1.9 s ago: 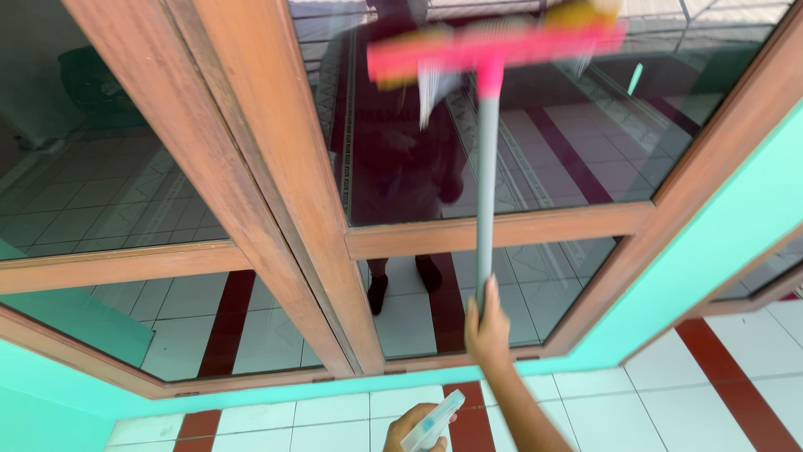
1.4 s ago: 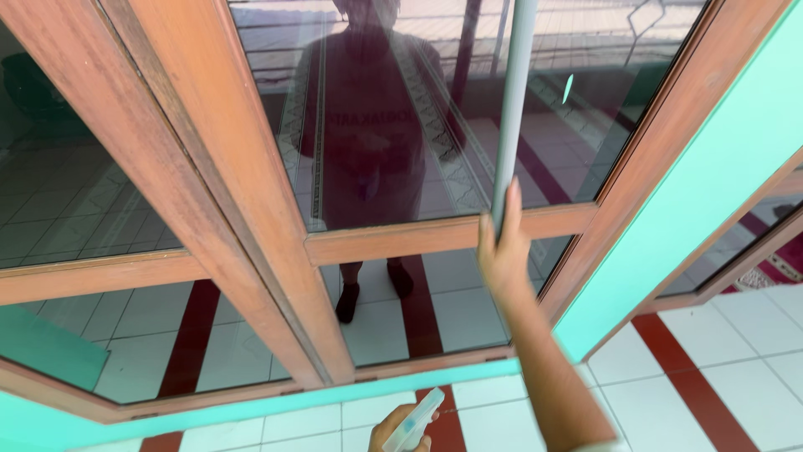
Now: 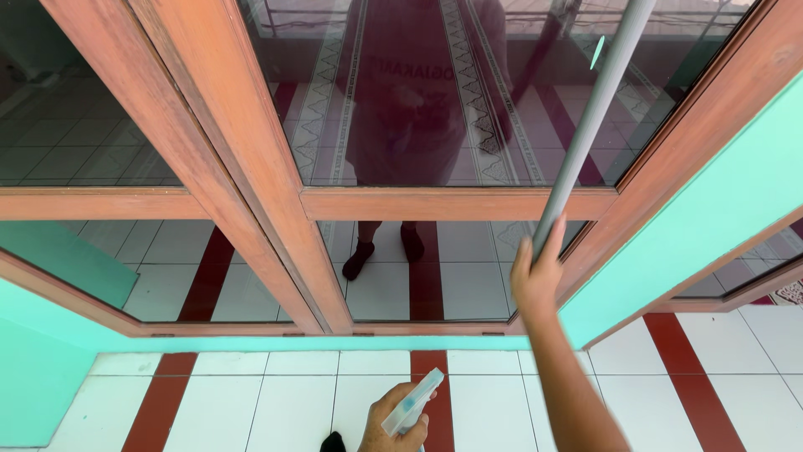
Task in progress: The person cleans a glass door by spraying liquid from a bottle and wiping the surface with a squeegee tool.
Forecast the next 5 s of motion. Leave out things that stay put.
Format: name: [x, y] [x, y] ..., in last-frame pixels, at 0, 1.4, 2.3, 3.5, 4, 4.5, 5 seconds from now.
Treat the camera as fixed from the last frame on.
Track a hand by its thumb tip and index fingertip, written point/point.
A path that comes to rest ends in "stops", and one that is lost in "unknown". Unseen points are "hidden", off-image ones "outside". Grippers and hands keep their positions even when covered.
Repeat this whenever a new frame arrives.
pink squeegee with gray handle: [592, 113] [466, 217] [480, 180] outside [328, 93] [316, 167] [302, 144]
spray bottle of blue cleaner: [409, 418] [334, 396] [179, 250] outside outside outside outside
left hand: [420, 423]/[426, 387] [341, 403]/[359, 375] [186, 226]/[180, 201] outside unknown
right hand: [527, 242]/[564, 217] [413, 324]/[438, 307] [430, 306]/[456, 283] [228, 174]/[282, 145] [247, 193]/[304, 169] [233, 225]/[290, 218] [228, 273]/[256, 251]

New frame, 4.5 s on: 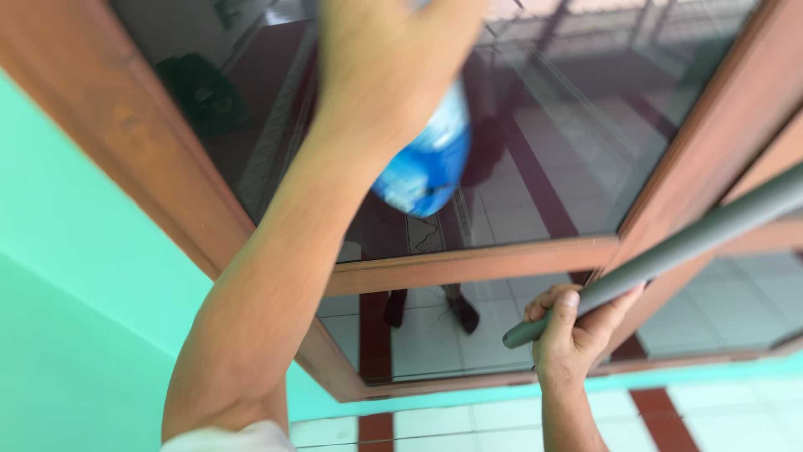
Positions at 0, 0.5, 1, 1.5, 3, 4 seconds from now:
pink squeegee with gray handle: [734, 220] [597, 192] [479, 30] [547, 179] [576, 102] [472, 181]
spray bottle of blue cleaner: [362, 122] [320, 195] [377, 362] [388, 407] [428, 402] [407, 399]
right hand: [572, 290]/[654, 276] [501, 338]/[540, 311] [456, 171]/[482, 124] [505, 299]/[536, 272] [517, 242]/[553, 215] [447, 299]/[474, 274]

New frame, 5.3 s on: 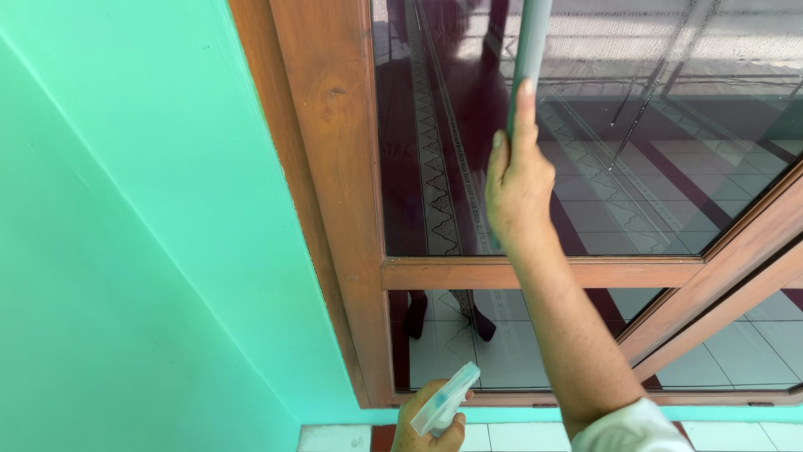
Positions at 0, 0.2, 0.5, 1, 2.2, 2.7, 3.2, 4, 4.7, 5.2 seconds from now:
pink squeegee with gray handle: [536, 19] [487, 92] [548, 220] [522, 217] [542, 136] [560, 206] [577, 260] [728, 26] [660, 103] [532, 257]
spray bottle of blue cleaner: [442, 414] [441, 410] [432, 343] [398, 231] [437, 415] [451, 417] [449, 418] [441, 420] [457, 423] [441, 415]
left hand: [455, 422]/[464, 386] [453, 414]/[462, 384] [446, 327]/[448, 307] [413, 213]/[407, 188] [449, 409]/[453, 376] [463, 410]/[468, 382] [459, 418]/[465, 385] [455, 420]/[458, 388] [469, 420]/[477, 393] [453, 417]/[463, 387]
right hand: [499, 144]/[531, 96] [473, 242]/[489, 207] [508, 339]/[529, 313] [495, 326]/[510, 301] [508, 274]/[531, 247] [526, 321]/[547, 296] [545, 352]/[566, 332] [656, 140]/[716, 100] [595, 217]/[641, 185] [511, 358]/[534, 334]

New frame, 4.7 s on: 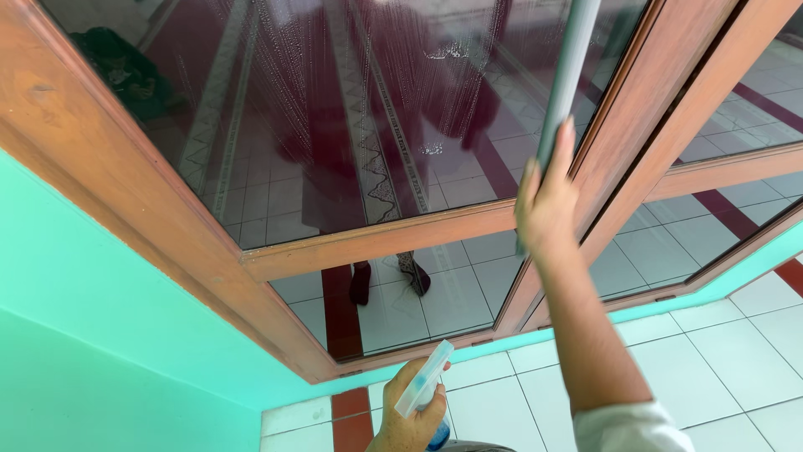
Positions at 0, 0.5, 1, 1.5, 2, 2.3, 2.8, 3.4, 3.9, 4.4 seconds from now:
pink squeegee with gray handle: [578, 38] [481, 217] [533, 94] [495, 171] [546, 90] [505, 159] [536, 141] [500, 213] [468, 229] [454, 170]
spray bottle of blue cleaner: [427, 397] [412, 392] [459, 438] [490, 443] [483, 437] [474, 442] [478, 441] [471, 440] [448, 444] [438, 447]
left hand: [438, 391]/[443, 363] [423, 390]/[429, 360] [460, 444]/[473, 420] outside/[511, 427] [498, 450]/[502, 419] [492, 449]/[497, 420] [496, 445]/[501, 417] [488, 439]/[492, 412] [465, 440]/[471, 416] [455, 446]/[461, 422]
right hand: [531, 169]/[570, 129] [474, 321]/[493, 293] [505, 281]/[535, 226] [504, 314]/[518, 275] [532, 213]/[550, 173] [504, 278]/[517, 248] [525, 253]/[541, 220] [505, 314]/[516, 285] [473, 317]/[485, 289] [449, 270]/[464, 238]

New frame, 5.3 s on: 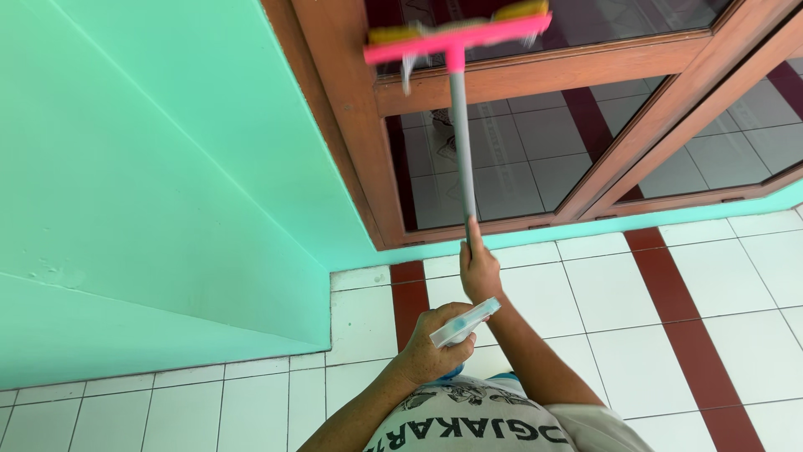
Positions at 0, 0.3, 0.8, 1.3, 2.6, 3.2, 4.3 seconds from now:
pink squeegee with gray handle: [462, 138] [469, 103] [480, 150] [506, 58] [554, 156] [544, 175] outside
spray bottle of blue cleaner: [457, 339] [449, 338] [439, 339] [451, 338] [513, 324] [489, 323] [508, 320]
left hand: [472, 339]/[482, 318] [464, 338]/[475, 316] [454, 336]/[460, 315] [465, 338]/[473, 318] [528, 323]/[534, 302] [504, 319]/[511, 298] [524, 318]/[531, 300]
right hand: [463, 243]/[476, 213] [467, 216]/[479, 185] [475, 247]/[488, 218] [488, 180]/[510, 145] [555, 257]/[567, 228] [538, 272]/[551, 244] [566, 143]/[595, 101]

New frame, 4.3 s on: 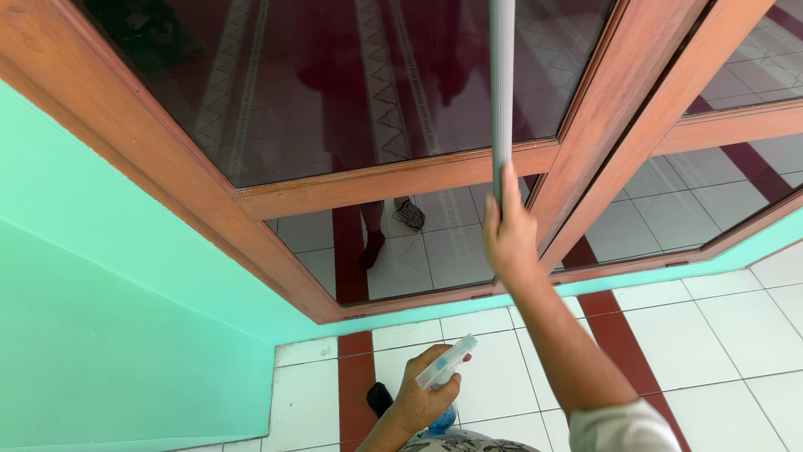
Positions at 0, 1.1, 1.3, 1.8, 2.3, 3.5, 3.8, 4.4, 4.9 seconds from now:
pink squeegee with gray handle: [502, 69] [491, 22] [463, 107] [494, 110] outside [462, 105] outside [425, 214] [530, 241]
spray bottle of blue cleaner: [442, 380] [457, 385] [457, 376] [452, 377] [415, 373] [395, 369] [383, 369] [397, 372] [404, 372]
left hand: [457, 379]/[466, 359] [471, 379]/[475, 354] [473, 372]/[472, 346] [464, 378]/[474, 354] [427, 376]/[438, 351] [407, 371]/[416, 349] [392, 373]/[403, 345] [409, 371]/[421, 353] [417, 370]/[427, 353]
right hand: [491, 203]/[512, 165] [477, 153]/[500, 108] [458, 230]/[475, 195] [470, 230]/[499, 196] [490, 119]/[529, 71] [430, 220]/[453, 192] [418, 64]/[448, 5] [437, 301]/[445, 277] [512, 326]/[532, 301]

